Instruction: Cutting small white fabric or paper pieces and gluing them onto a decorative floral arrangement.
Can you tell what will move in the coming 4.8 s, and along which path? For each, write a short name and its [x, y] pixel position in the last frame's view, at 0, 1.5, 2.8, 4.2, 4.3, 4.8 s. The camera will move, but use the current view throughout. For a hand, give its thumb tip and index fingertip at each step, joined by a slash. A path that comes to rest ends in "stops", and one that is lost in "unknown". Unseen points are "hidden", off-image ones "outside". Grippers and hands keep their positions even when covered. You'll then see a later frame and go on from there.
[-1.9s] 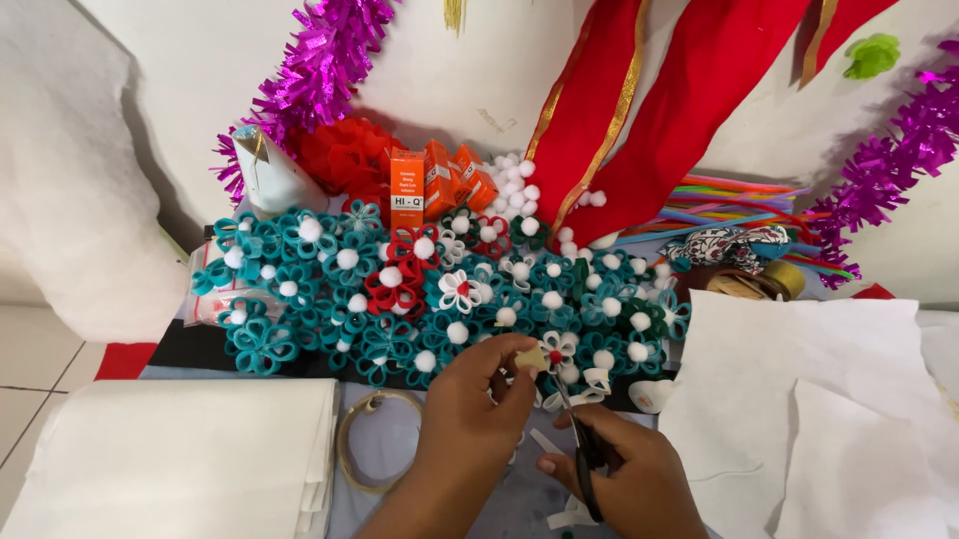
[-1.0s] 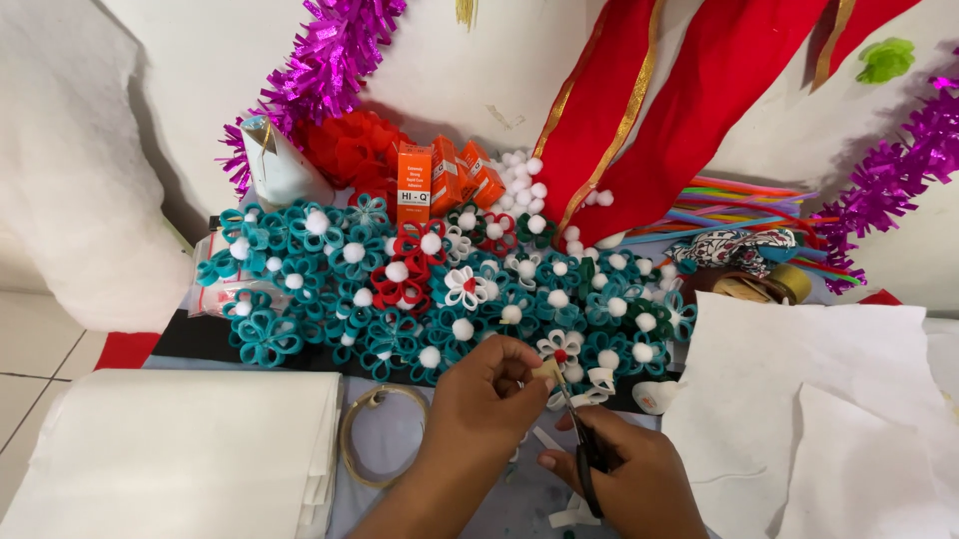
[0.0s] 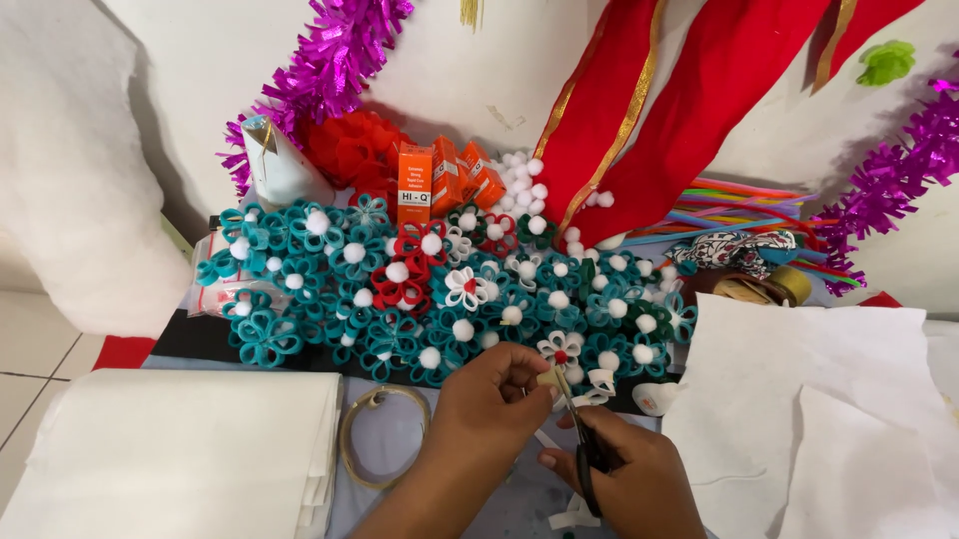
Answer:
black-handled scissors: [580, 431] [575, 436] [563, 449] [580, 433] stops
small beige tape piece: [548, 377] [544, 367] [541, 396] [557, 375] stops
small beige tape piece: hidden [531, 319] [506, 340] hidden hidden hidden
left hand: [550, 382]/[552, 374] [538, 363]/[534, 318] [533, 369]/[525, 327] [552, 375]/[554, 366] stops
right hand: [545, 457]/[561, 431] [542, 466]/[553, 438] [533, 476]/[544, 434] [538, 450]/[559, 424] stops

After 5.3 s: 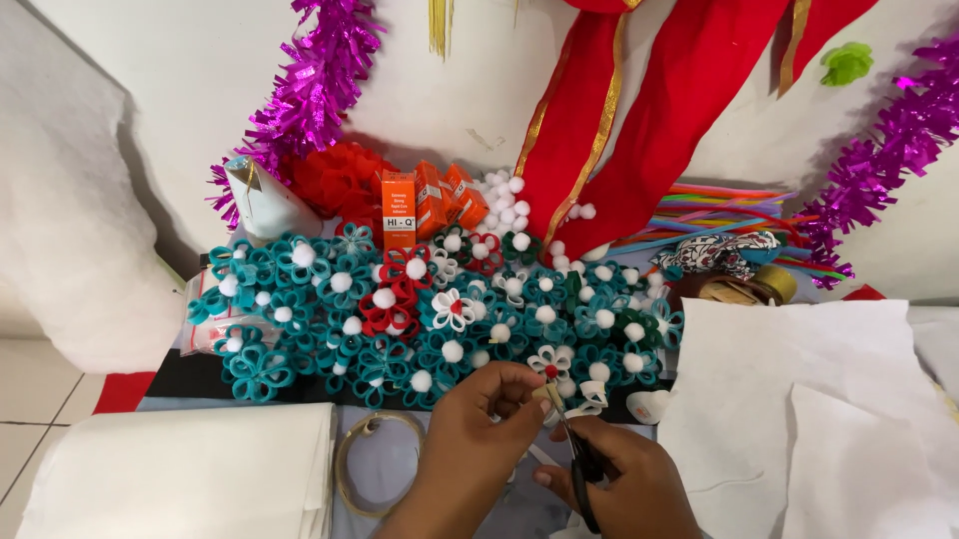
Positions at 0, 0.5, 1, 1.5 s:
left hand: [542, 396]/[546, 388] [541, 398]/[545, 392] [543, 391]/[543, 389] [522, 376]/[530, 366]

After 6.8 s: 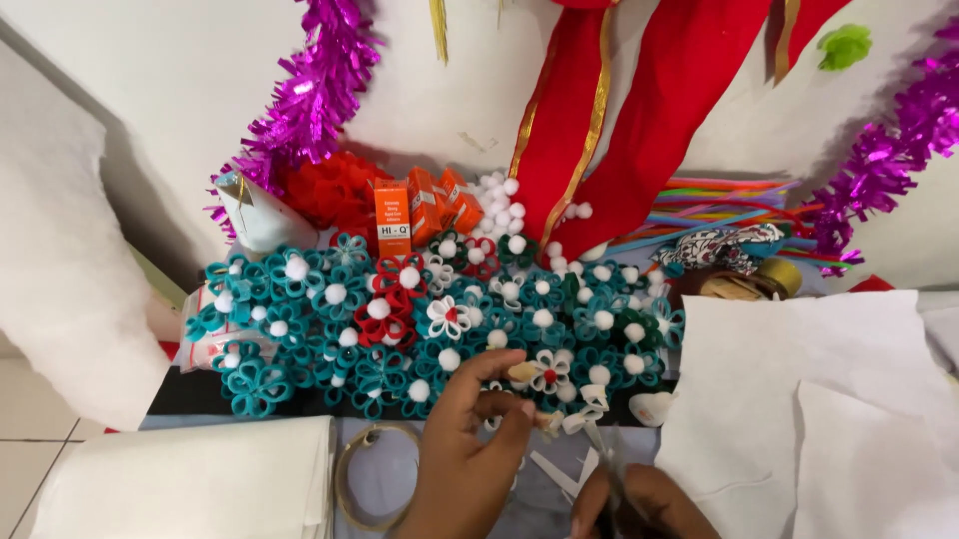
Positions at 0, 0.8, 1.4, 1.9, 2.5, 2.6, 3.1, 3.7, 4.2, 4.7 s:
black-handled scissors: [611, 482] [575, 456] [575, 452] [574, 451] [572, 446] [579, 448] [570, 454] stops
small beige tape piece: [545, 421] [545, 400] [545, 398] [546, 401] [541, 400] [538, 404] [548, 384] [550, 384] [547, 389] [550, 396]
small beige tape piece: [521, 371] hidden hidden hidden hidden hidden [514, 339] [506, 341] stops
left hand: [525, 394]/[523, 351] [541, 397]/[538, 360] [543, 396]/[542, 363] [541, 397]/[542, 366] [536, 396]/[540, 363] [535, 398]/[540, 363] [528, 383]/[524, 344] [528, 379]/[521, 349] [530, 381]/[523, 356] [531, 381]/[526, 357]
right hand: [635, 497]/[579, 519] [538, 481]/[556, 450] [540, 480]/[558, 454] [538, 475]/[557, 457] [544, 474]/[556, 449] [550, 469]/[560, 446] [537, 485]/[553, 468] [536, 479]/[551, 447] stops

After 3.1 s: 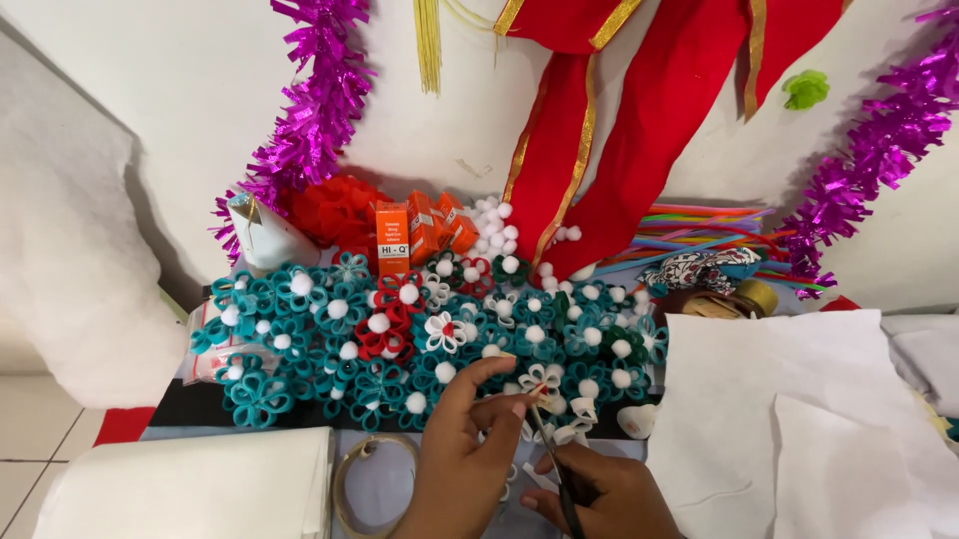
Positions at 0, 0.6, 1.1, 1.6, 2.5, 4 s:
black-handled scissors: [559, 469] [557, 467] [556, 472] [556, 471] [549, 518] [552, 507]
right hand: [526, 500]/[542, 483] [526, 493]/[540, 462] [524, 496]/[539, 464] [527, 496]/[540, 464] outside/[509, 535] [522, 533]/[521, 502]

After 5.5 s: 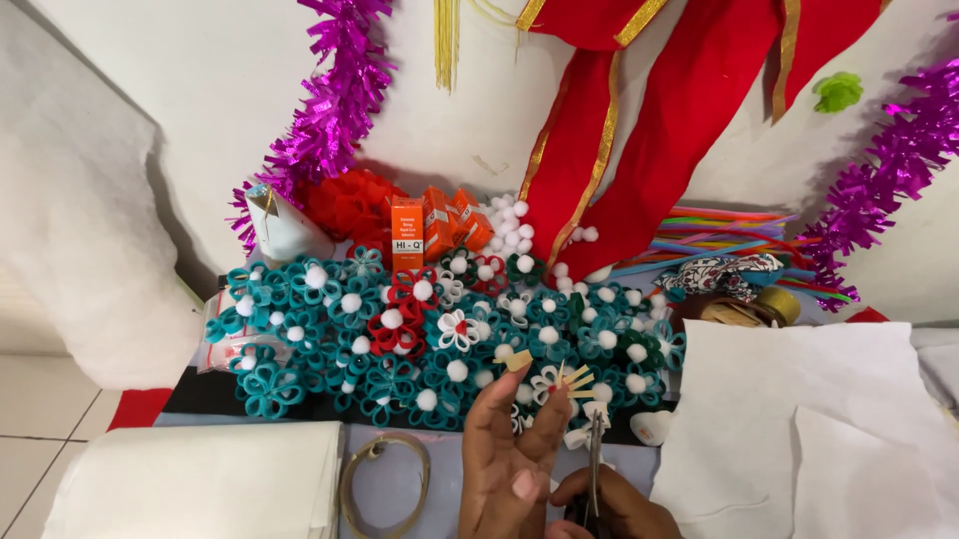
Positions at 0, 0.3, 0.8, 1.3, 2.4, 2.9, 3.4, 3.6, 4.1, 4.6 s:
black-handled scissors: [593, 482] [586, 476] [587, 480] [586, 477] [576, 494] [581, 487] [598, 486] [595, 488] [584, 487] [583, 471]
small beige tape piece: [577, 383] [588, 394] [587, 394] [590, 393] [571, 383] [551, 387] [558, 382] [560, 389] [547, 393] [571, 393]
small beige tape piece: [518, 361] [534, 374] [537, 375] [535, 376] [512, 369] [508, 370] [525, 368] [527, 371] [503, 373] [512, 371]
left hand: [528, 460]/[512, 379] [533, 445]/[523, 388] [532, 446]/[524, 389] [534, 445]/[522, 385] [520, 445]/[506, 385] [506, 431]/[503, 384] [483, 410]/[498, 370] [483, 408]/[501, 371] [499, 413]/[501, 384] [515, 419]/[512, 389]
right hand: [545, 518]/[555, 508] [539, 496]/[558, 504] [541, 487]/[562, 509] [537, 487]/[560, 507] [536, 516]/[561, 519] [571, 503]/[552, 524] [629, 496]/[570, 529] [632, 499]/[567, 530] [571, 516]/[547, 515] [548, 487]/[552, 485]

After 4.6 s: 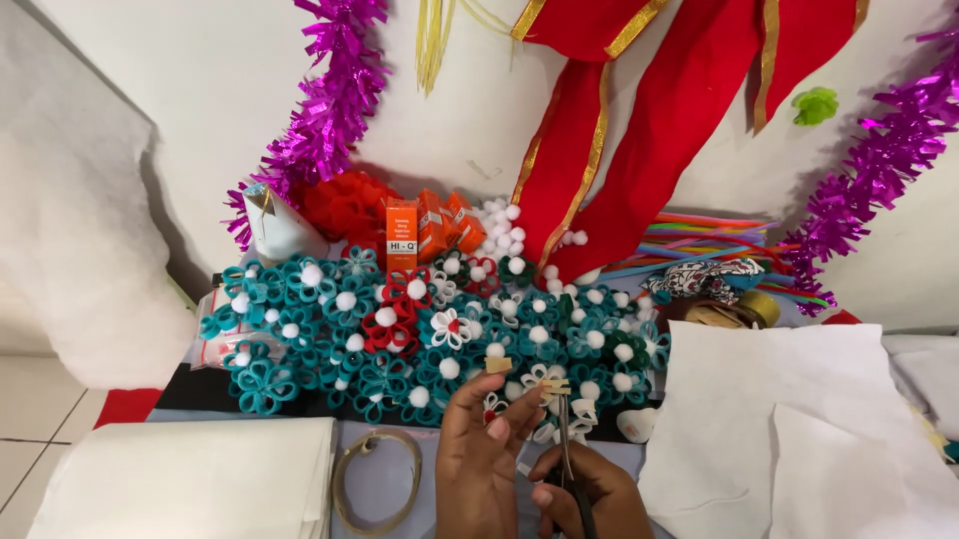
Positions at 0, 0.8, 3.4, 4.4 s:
black-handled scissors: [566, 464] [563, 462] [595, 500] [577, 478]
small beige tape piece: [554, 386] [553, 385] [529, 392] [553, 404]
left hand: [500, 411]/[498, 384] [501, 408]/[501, 382] [486, 405]/[483, 374] [523, 417]/[514, 389]
right hand: [532, 479]/[536, 478] [524, 472]/[539, 472] outside/[566, 534] [539, 496]/[556, 494]

